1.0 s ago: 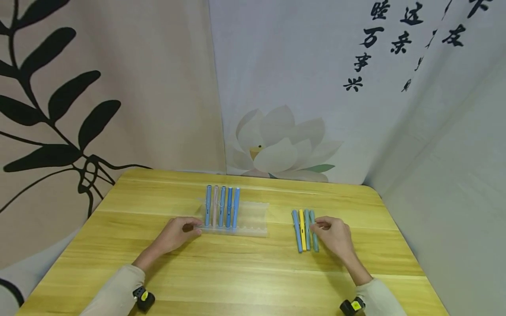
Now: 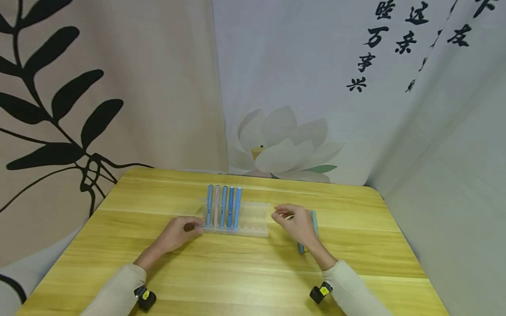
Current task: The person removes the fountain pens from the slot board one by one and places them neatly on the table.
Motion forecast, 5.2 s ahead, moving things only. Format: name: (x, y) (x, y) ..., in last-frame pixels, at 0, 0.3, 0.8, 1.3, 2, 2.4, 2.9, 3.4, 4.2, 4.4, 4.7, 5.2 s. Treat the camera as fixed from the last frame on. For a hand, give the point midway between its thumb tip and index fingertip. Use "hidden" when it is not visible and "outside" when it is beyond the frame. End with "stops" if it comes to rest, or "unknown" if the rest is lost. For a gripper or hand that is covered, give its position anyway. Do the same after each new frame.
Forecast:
light blue fountain pen: (238, 208) (238, 208) (238, 208) (238, 208) (238, 207) (238, 206) (241, 203) (253, 203) (284, 205) (295, 207) (304, 209) (319, 215)
right hand: (268, 212) (256, 213) (241, 215) (233, 214) (231, 217) (232, 214) (234, 210) (247, 210) (278, 212) (289, 213) (298, 215) (313, 221)

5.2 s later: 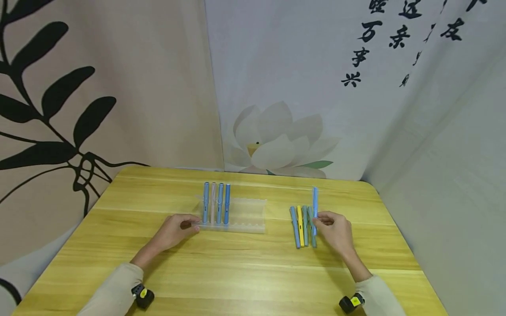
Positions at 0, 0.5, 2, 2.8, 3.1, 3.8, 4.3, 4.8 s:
light blue fountain pen: (315, 211) (321, 216) (319, 226) stops
right hand: (309, 217) (316, 222) (316, 229) (303, 212) (291, 209) (261, 208) (242, 212) (228, 211)

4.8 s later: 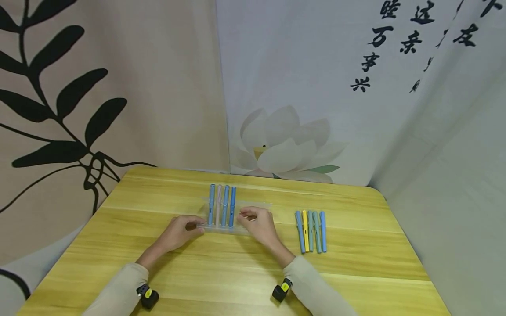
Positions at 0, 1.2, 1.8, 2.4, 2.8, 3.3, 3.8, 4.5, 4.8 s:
dark blue fountain pen: (232, 206) (233, 206) (235, 203) (246, 203) (259, 204) (276, 206) (297, 207) (322, 211) (330, 215)
right hand: (234, 213) (226, 214) (229, 208) (238, 208) (252, 209) (270, 210) (290, 212) (315, 215) (323, 219)

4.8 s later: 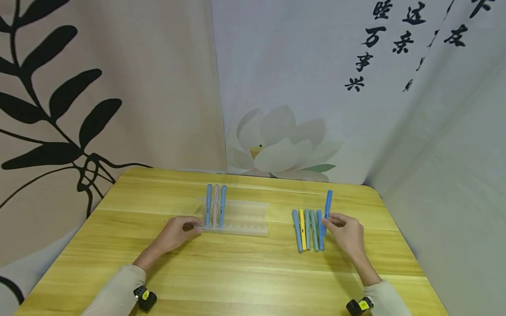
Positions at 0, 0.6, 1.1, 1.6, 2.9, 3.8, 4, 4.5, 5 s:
dark blue fountain pen: (327, 213) (334, 223) (332, 229) (330, 230) stops
right hand: (320, 217) (328, 227) (327, 232) (325, 233) (321, 223) (279, 211) (268, 211) (243, 214) (229, 213)

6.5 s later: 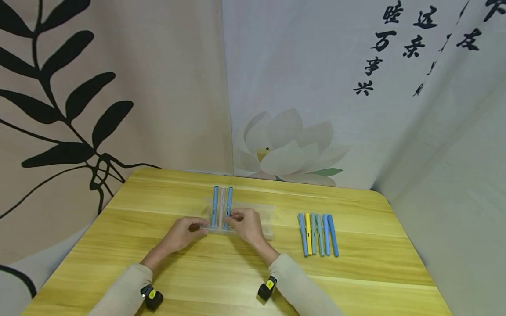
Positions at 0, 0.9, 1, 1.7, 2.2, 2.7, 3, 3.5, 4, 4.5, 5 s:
steel blue fountain pen: (229, 207) (237, 204) (240, 205) (261, 207) (281, 210) (303, 211) (316, 213) (334, 217) (343, 224) (344, 233) (342, 235)
right hand: (222, 216) (231, 210) (233, 211) (254, 213) (274, 216) (297, 217) (310, 218) (328, 222) (337, 228) (339, 237) (338, 239)

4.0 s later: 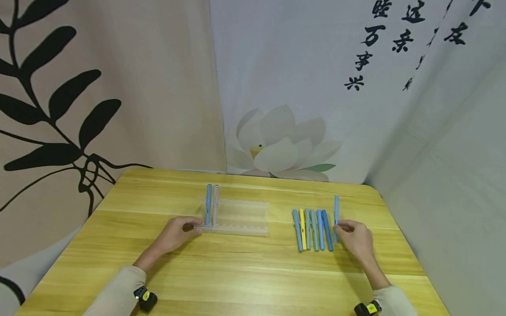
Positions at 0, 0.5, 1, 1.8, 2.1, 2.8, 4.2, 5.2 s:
steel blue fountain pen: (336, 219) (337, 228) (336, 230) (333, 230) stops
right hand: (331, 224) (333, 232) (332, 234) (330, 233) (327, 225) (297, 211) (233, 214) (212, 212)

